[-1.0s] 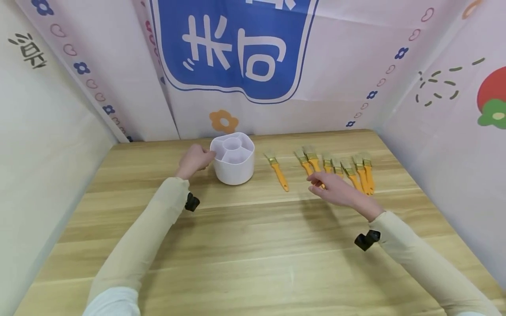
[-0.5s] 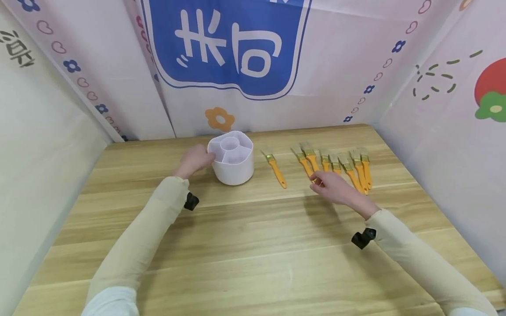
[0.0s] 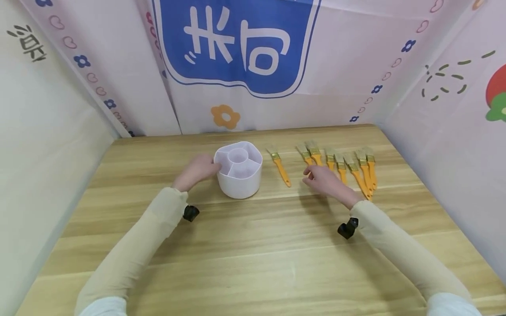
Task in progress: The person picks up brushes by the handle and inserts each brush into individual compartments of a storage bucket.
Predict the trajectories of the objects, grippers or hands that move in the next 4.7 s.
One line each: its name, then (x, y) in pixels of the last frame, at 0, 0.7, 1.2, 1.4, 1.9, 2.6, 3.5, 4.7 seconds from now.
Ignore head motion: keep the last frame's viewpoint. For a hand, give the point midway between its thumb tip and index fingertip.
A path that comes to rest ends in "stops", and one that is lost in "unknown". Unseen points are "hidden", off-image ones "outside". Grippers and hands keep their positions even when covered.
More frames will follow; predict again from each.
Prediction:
white compartment storage bucket: (239, 169) (245, 184) stops
orange-handled paintbrush: (279, 166) (279, 166) (280, 166) (282, 167) (290, 167) (293, 166) (293, 152) (296, 149)
left hand: (208, 169) (213, 183) (213, 184) (213, 184) (214, 182) (224, 169) (220, 171) (223, 174)
right hand: (296, 177) (279, 167) (273, 168) (276, 168) (284, 168) (284, 168) (285, 157) (287, 154)

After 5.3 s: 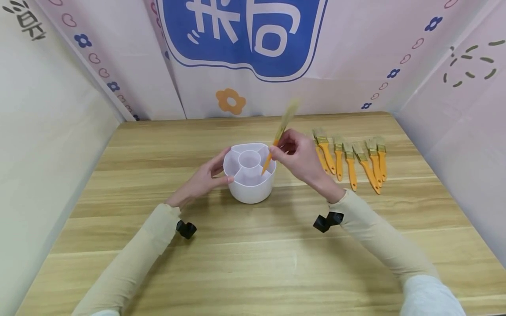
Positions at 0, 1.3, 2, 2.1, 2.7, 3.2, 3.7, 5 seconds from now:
orange-handled paintbrush: (277, 140) (244, 169) (242, 172) stops
right hand: (267, 149) (239, 178) (254, 164) (267, 154) (309, 150) (310, 151) (310, 153) (307, 141)

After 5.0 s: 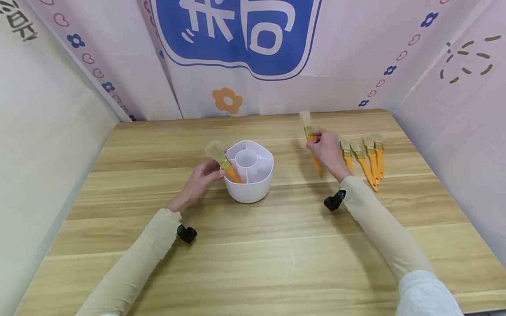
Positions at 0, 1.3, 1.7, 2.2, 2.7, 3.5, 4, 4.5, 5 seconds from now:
orange-handled paintbrush: (312, 145) (273, 129) (255, 131) (240, 150) (238, 161) (233, 161) stops
right hand: (304, 140) (265, 129) (248, 131) (235, 143) (231, 163) (238, 158) (312, 147) (315, 149) (310, 131)

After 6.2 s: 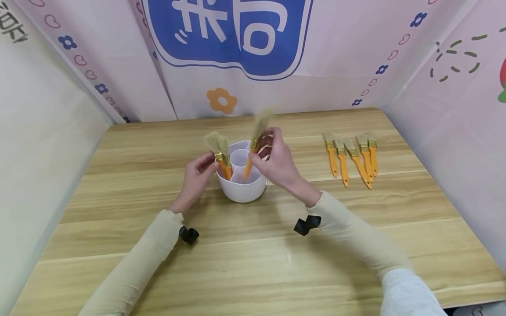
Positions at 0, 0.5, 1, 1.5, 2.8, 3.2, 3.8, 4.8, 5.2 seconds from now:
wide orange-handled paintbrush: (254, 148) (241, 159) (238, 163) (238, 165) stops
orange-handled paintbrush: (332, 155) (332, 155) (332, 155) (332, 155) (332, 155) (332, 151) (330, 156) (319, 151) (313, 147)
right hand: (249, 145) (237, 158) (234, 164) (233, 164) (326, 150) (326, 151) (320, 156) (307, 148) (301, 145)

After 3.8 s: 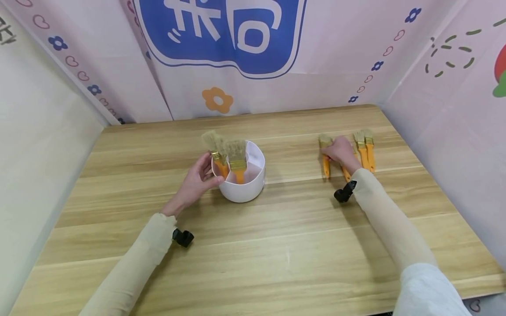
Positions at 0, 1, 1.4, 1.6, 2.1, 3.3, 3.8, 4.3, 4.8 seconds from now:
orange-handled paintbrush: (326, 155) (312, 152) (306, 148) (303, 146) (289, 140) (264, 144) (255, 157) (251, 161) (248, 163)
right hand: (316, 155) (303, 146) (297, 143) (294, 142) (281, 137) (258, 143) (250, 156) (246, 161) (242, 168)

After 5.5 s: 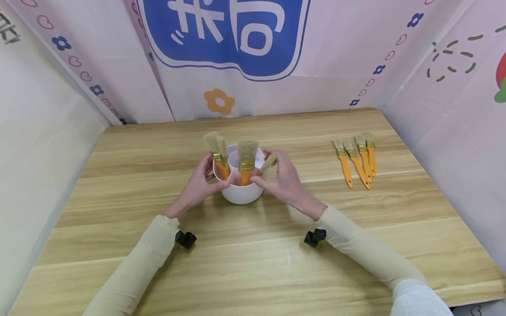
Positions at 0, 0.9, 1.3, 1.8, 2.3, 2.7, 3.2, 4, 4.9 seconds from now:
orange-handled paintbrush: (344, 162) (344, 162) (344, 163) (345, 164) (344, 164) (337, 160) (331, 160) (329, 162) (322, 163)
right hand: (251, 166) (334, 157) (334, 157) (336, 157) (331, 155) (325, 155) (319, 155) (317, 156) (309, 155)

